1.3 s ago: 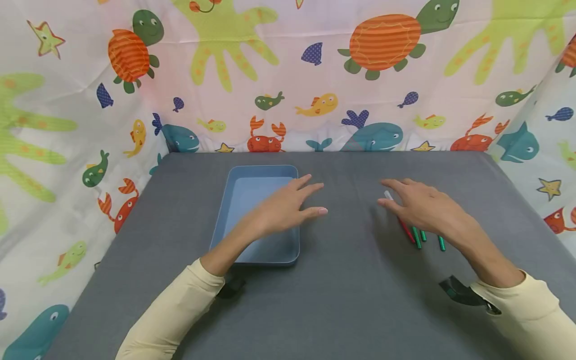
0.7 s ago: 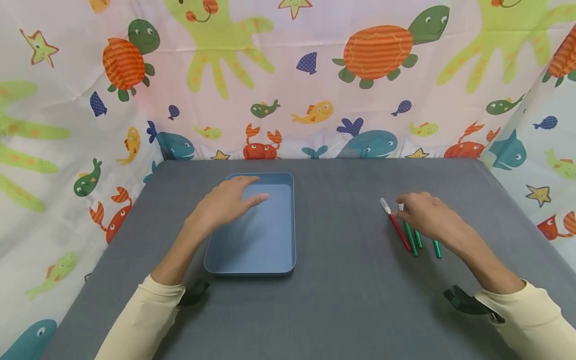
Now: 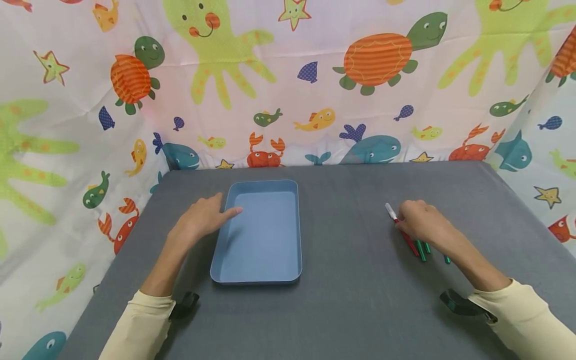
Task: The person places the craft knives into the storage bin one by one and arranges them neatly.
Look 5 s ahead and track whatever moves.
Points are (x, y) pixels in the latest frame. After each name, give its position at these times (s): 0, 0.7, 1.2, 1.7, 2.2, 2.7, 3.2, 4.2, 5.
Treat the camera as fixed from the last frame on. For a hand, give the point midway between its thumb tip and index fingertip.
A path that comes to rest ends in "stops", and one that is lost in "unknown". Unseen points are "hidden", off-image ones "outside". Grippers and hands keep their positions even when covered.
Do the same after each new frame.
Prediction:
red craft knife: (402, 229) (402, 230) (385, 218) (342, 216) (294, 227) (268, 235) (249, 243) (232, 252) (226, 250)
left hand: (233, 202) (232, 221) (227, 223) stops
right hand: (398, 227) (403, 231) (383, 220) (342, 217) (295, 227) (268, 235) (250, 243) (233, 252) (229, 253)

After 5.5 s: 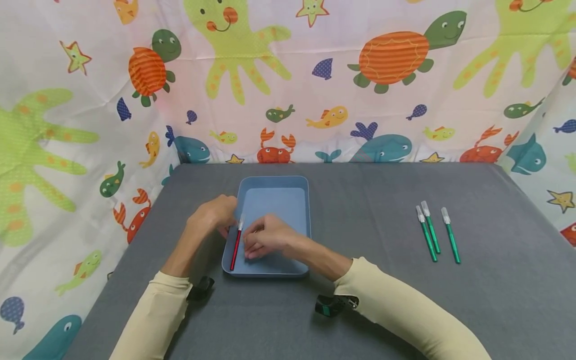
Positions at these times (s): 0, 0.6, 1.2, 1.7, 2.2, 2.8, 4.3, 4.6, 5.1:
green craft knife: (427, 233) (427, 233) (427, 233) (427, 233) (427, 233) (427, 233) (422, 231) (416, 229) (399, 225)
right hand: (246, 240) (287, 215) (330, 206) (374, 210) (416, 215) (423, 220) (416, 229) (411, 225) (394, 221)

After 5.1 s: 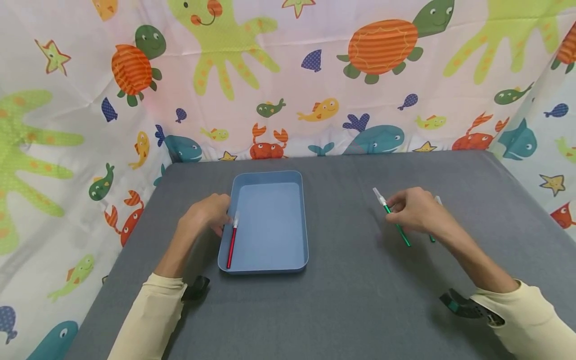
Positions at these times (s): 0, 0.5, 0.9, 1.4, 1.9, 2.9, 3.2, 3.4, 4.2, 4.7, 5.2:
green craft knife: (392, 217) (368, 218) (349, 217) (312, 220) (282, 224) (248, 237) (242, 241) (241, 241) (237, 243) stops
right hand: (387, 213) (366, 215) (348, 214) (314, 215) (282, 221) (250, 232) (243, 232) (243, 229) (243, 231) (245, 230) (254, 223)

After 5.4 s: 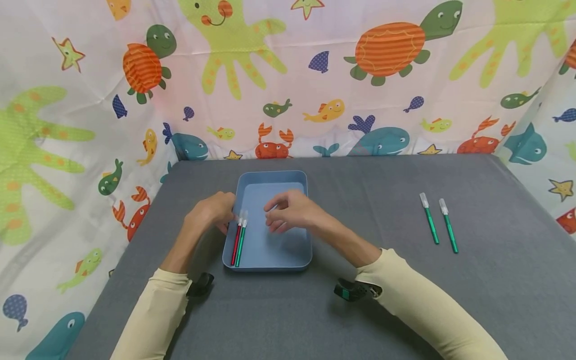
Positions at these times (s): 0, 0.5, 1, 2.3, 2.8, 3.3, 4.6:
green craft knife: (429, 218) (429, 218) (429, 218) (429, 218) (427, 219) (424, 218) (401, 205)
right hand: (268, 214) (296, 209) (335, 205) (429, 204) (424, 213) (423, 214) (398, 201)

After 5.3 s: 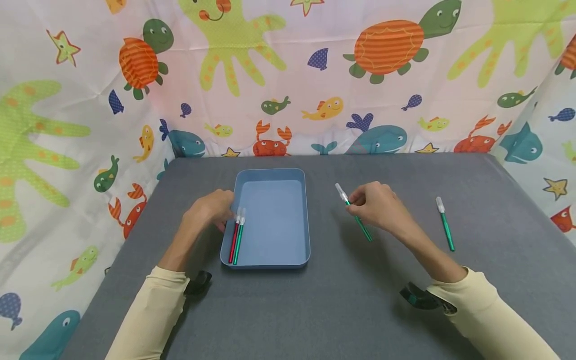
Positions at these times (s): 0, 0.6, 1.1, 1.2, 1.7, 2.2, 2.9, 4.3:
green craft knife: (355, 212) (322, 221) (296, 228) (292, 230) (275, 240) (261, 241) (248, 239) (244, 238)
right hand: (350, 207) (319, 217) (293, 223) (288, 225) (273, 235) (261, 240) (249, 237) (258, 234)

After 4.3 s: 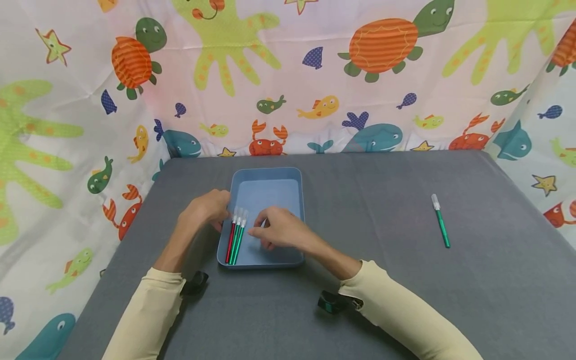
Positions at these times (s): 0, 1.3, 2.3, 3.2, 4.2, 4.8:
green craft knife: (440, 220) (440, 220) (440, 220) (440, 220) (437, 220) (414, 214)
right hand: (255, 234) (318, 211) (393, 205) (444, 214) (436, 217) (409, 209)

